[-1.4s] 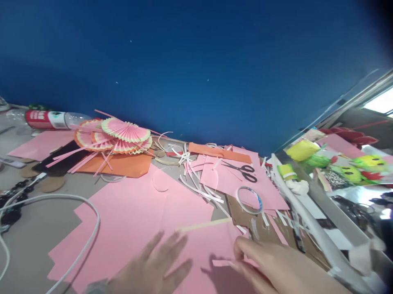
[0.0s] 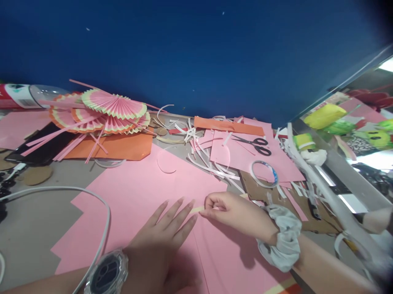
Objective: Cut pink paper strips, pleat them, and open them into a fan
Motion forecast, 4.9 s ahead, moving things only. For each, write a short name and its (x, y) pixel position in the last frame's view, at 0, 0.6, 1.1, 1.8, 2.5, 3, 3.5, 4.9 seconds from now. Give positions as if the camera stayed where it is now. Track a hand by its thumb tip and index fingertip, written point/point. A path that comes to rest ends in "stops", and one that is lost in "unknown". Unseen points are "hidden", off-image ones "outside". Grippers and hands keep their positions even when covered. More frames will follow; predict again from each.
pink paper sheet with yellow and orange trim: (227, 253) (222, 249) (224, 244) (220, 247) (220, 249) (220, 250) (221, 248) (221, 245)
small thin pink paper strip: (216, 207) (216, 210) (217, 211) (218, 212) (218, 211) (218, 211) (218, 211) (202, 215)
left hand: (182, 233)/(197, 215) (194, 265)/(198, 215) (186, 263)/(198, 221) (189, 277)/(196, 222) stops
right hand: (201, 209)/(214, 216) (204, 209)/(215, 217) (207, 209)/(216, 216) (209, 210)/(217, 218) (208, 208)/(218, 217) (208, 208)/(218, 217) (209, 208)/(218, 216) (211, 210)/(219, 219)

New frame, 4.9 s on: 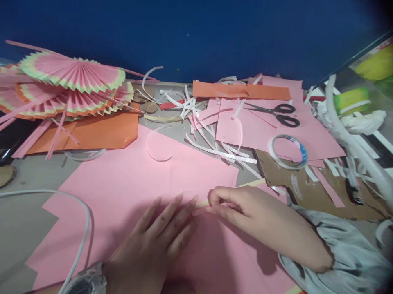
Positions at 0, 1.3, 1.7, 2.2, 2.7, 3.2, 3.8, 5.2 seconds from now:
left hand: (195, 279)/(199, 221) (193, 271)/(202, 218) unknown

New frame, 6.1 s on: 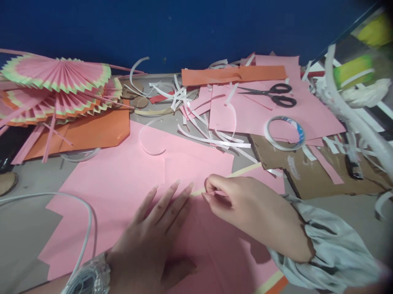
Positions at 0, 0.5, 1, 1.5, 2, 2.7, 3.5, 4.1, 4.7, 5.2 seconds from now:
pink paper sheet with yellow and orange trim: (224, 237) (224, 239) (223, 240) (220, 243) (219, 243) (216, 229) (214, 225) (214, 226) (213, 229) (211, 242)
left hand: (194, 258)/(194, 201) (196, 254)/(195, 202) (200, 258)/(200, 196) (201, 257)/(199, 196) (203, 258)/(200, 195) (192, 241)/(188, 199) (195, 249)/(193, 195) (193, 245)/(193, 194) (198, 252)/(196, 192) (198, 276)/(190, 212)
right hand: (214, 193)/(220, 197) (214, 193)/(219, 198) (215, 189)/(223, 200) (223, 194)/(220, 203) (218, 192)/(221, 202) (214, 179)/(220, 185) (210, 180)/(212, 184) (210, 180)/(212, 184) (210, 178)/(214, 183) (203, 188)/(206, 193)

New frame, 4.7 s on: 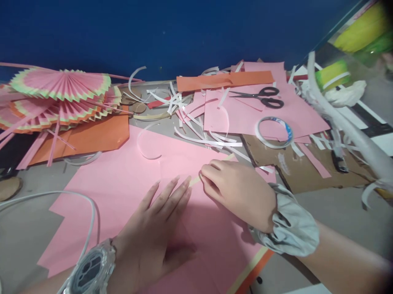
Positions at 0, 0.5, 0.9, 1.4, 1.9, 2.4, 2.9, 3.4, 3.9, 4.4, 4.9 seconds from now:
pink paper sheet with yellow and orange trim: (210, 224) (208, 236) (209, 234) (210, 231) (209, 226) (210, 222) (209, 225) (209, 224) (218, 221) (218, 223) (216, 224)
small thin pink paper strip: hidden hidden hidden hidden hidden (195, 178) (198, 180) (202, 182) (205, 184) (199, 192) hidden
left hand: (197, 247)/(194, 189) (197, 270)/(189, 210) (198, 267)/(196, 209) (198, 266)/(195, 210) (187, 244)/(192, 209) (181, 229)/(193, 208) (199, 261)/(193, 204) (200, 262)/(193, 204) (187, 246)/(189, 204) (199, 253)/(198, 199) (200, 261)/(197, 202)
right hand: (206, 176)/(210, 182) (200, 186)/(203, 191) (201, 184)/(207, 187) (202, 182)/(206, 184) (199, 174)/(204, 180) (197, 171)/(208, 177) (202, 168)/(211, 172) (209, 163)/(213, 169) (208, 172)/(224, 177) (207, 181)/(220, 185) (207, 181)/(222, 184)

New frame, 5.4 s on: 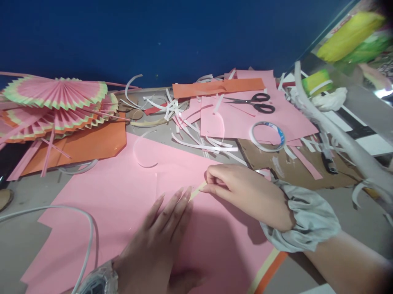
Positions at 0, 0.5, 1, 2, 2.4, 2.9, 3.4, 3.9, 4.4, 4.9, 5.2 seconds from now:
pink paper sheet with yellow and orange trim: (215, 230) (215, 230) (214, 231) (205, 227) (205, 228) stops
right hand: (204, 184)/(220, 188) (203, 184)/(219, 187) (204, 184)/(219, 187) (200, 183)/(207, 189) (199, 183)/(208, 190) (200, 183)/(207, 189) (207, 184)/(207, 189) (207, 180)/(213, 184) stops

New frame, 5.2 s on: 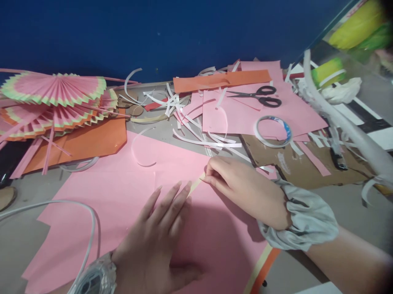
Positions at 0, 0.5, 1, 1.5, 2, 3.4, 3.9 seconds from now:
pink paper sheet with yellow and orange trim: (209, 228) (210, 229) (212, 227) (210, 235) (201, 224) (197, 224) (206, 223)
left hand: (202, 263)/(192, 198) (203, 253)/(197, 191) (200, 253)/(195, 194) (177, 216)/(175, 199) (176, 216)/(179, 224) (188, 221)/(180, 218) (172, 200)/(161, 220)
right hand: (208, 175)/(214, 180) (204, 181)/(206, 171) (213, 168)/(213, 168) (207, 181)/(213, 183) (203, 192)/(200, 202) (188, 209)/(182, 208) (262, 86)/(259, 80)

